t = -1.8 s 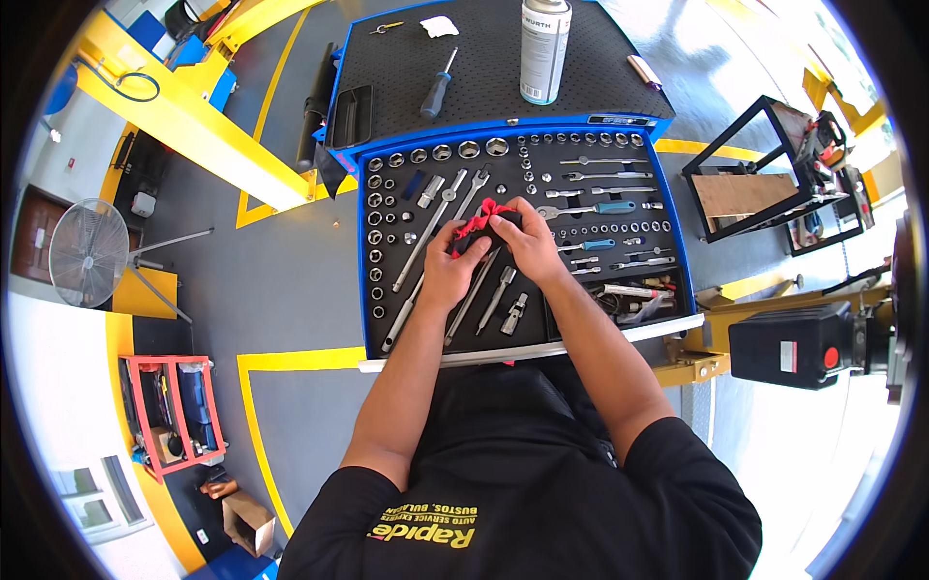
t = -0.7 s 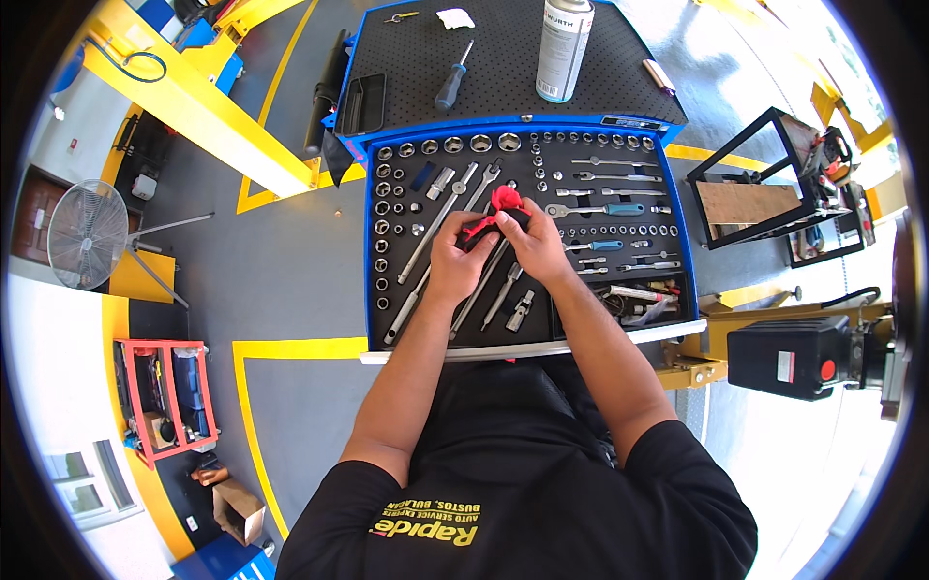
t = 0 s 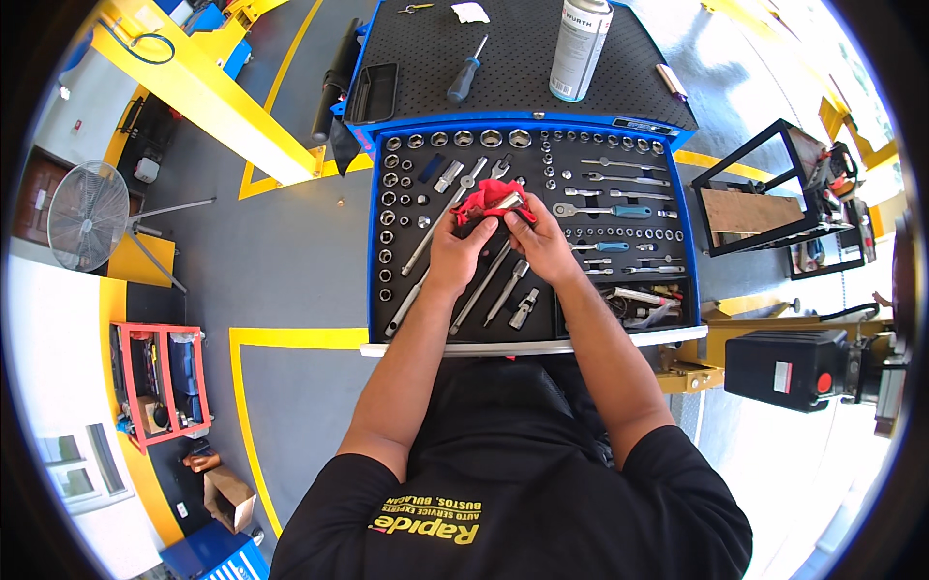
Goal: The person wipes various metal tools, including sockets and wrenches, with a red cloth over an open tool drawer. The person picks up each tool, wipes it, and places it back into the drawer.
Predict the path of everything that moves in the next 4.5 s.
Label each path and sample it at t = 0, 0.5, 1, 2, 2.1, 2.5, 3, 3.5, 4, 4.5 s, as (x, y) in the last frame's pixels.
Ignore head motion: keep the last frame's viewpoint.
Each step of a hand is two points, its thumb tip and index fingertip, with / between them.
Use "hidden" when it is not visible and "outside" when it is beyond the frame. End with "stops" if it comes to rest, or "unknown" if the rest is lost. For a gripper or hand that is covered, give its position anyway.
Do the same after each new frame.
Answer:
red cloth: (489, 203) (496, 206) (494, 206) (495, 216) (492, 219) (488, 210) (493, 223) (488, 212) stops
left hand: (493, 221)/(485, 205) (502, 228)/(494, 214) (476, 212)/(484, 196) (500, 227)/(492, 211) (504, 232)/(496, 216) (481, 211)/(486, 209) (499, 226)/(495, 216) (485, 219)/(480, 208) (484, 218)/(481, 205) (495, 228)/(479, 200)
right hand: (506, 215)/(501, 201) (515, 207)/(510, 201) (519, 202)/(509, 200) (518, 200)/(513, 209) (519, 201)/(516, 211) (509, 208)/(504, 207) (523, 200)/(517, 206) (506, 213)/(507, 206) (511, 206)/(505, 199) (522, 201)/(510, 196)

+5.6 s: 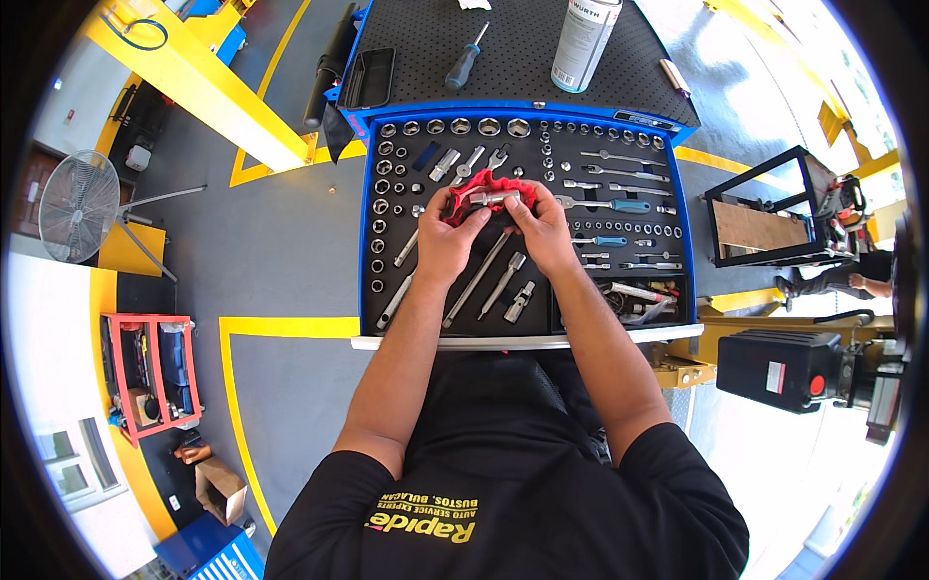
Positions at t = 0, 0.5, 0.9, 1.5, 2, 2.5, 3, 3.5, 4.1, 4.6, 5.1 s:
red cloth: (486, 194) (494, 193) (494, 192) (489, 207) (501, 203) (483, 232) (481, 234) (481, 233) (492, 230) (507, 227) (505, 231)
chrome deep socket: (492, 197) (491, 199) (497, 197) (501, 201) (502, 206) (497, 214) (496, 216) (492, 212) (502, 202) hidden hidden
left hand: (485, 210)/(475, 191) (485, 213)/(476, 187) (479, 218)/(474, 191) (464, 200)/(477, 186) (480, 215)/(480, 201) (474, 213)/(476, 207) (472, 213)/(474, 211) (466, 208)/(474, 209) (486, 205)/(486, 202) (499, 203)/(487, 201) (498, 207)/(488, 207)
right hand: (507, 198)/(505, 186) (508, 197)/(509, 193) (505, 202)/(508, 187) (503, 204)/(506, 188) (498, 213)/(502, 196) (491, 222)/(492, 205) (489, 224)/(492, 204) (491, 218)/(497, 199) (502, 200)/(507, 193) (516, 202)/(515, 185) (516, 208)/(514, 191)

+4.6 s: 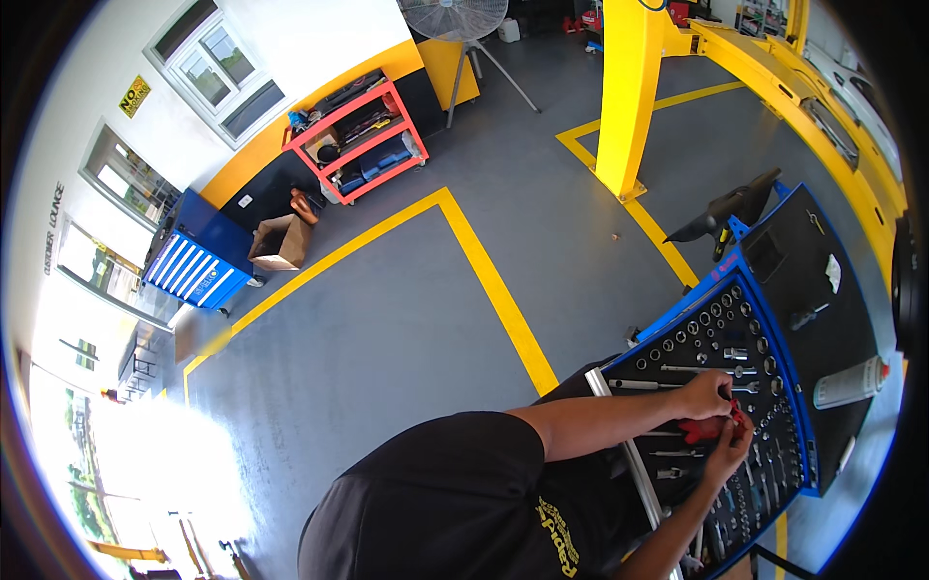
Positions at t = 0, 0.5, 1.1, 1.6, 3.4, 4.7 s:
left hand: (726, 410)/(723, 400) (723, 410)/(719, 404) (713, 401)/(716, 399) (712, 389)/(716, 388) (710, 400)/(714, 399) (712, 410)/(716, 409)
right hand: (731, 420)/(739, 411) (726, 423)/(735, 413) outside unknown

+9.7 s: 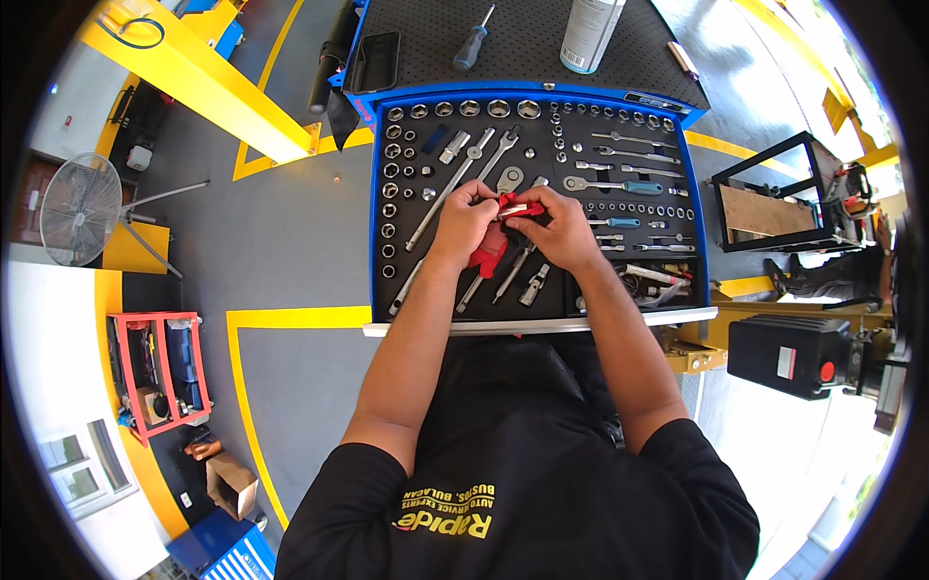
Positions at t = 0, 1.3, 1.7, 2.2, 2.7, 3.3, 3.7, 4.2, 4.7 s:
red cloth: (498, 236) (500, 236) (511, 235) (516, 231) (520, 225) (501, 238) stops
left hand: (494, 204)/(496, 203) (499, 204)/(500, 203) (508, 201)/(506, 200) (515, 199)/(511, 200) (520, 194)/(513, 195) (500, 204)/(499, 202) stops
right hand: (509, 223)/(519, 201) (514, 216)/(520, 199) (524, 214)/(526, 197) (529, 207)/(531, 192) (535, 204)/(536, 185) (515, 223)/(519, 200) stops

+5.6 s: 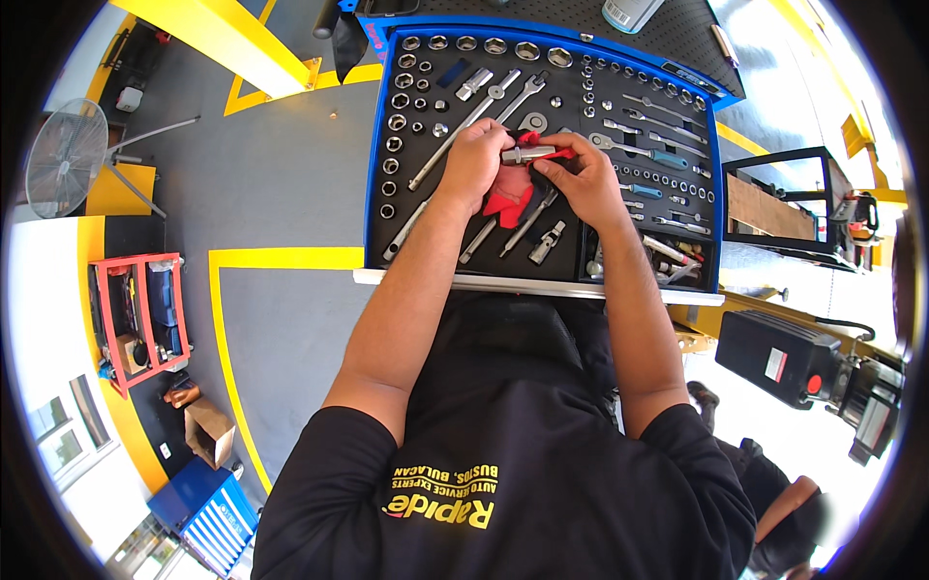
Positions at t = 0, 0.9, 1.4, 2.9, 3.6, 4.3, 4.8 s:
red cloth: (514, 183) (518, 182) (541, 157) (518, 159) stops
chrome deep socket: (528, 152) (531, 162) (535, 160) (447, 75) (448, 76) (448, 76) hidden
left hand: (504, 136)/(512, 145) (508, 129)/(511, 130) (522, 164)/(527, 147) (435, 87)/(429, 89) (427, 86)/(436, 73) (457, 65)/(465, 57) (453, 64)/(457, 50)
right hand: (535, 166)/(540, 145) (544, 172)/(549, 153) (559, 158)/(563, 147) (552, 164)/(552, 141) (547, 166)/(557, 116) (543, 166)/(556, 123) (542, 164)/(554, 125)

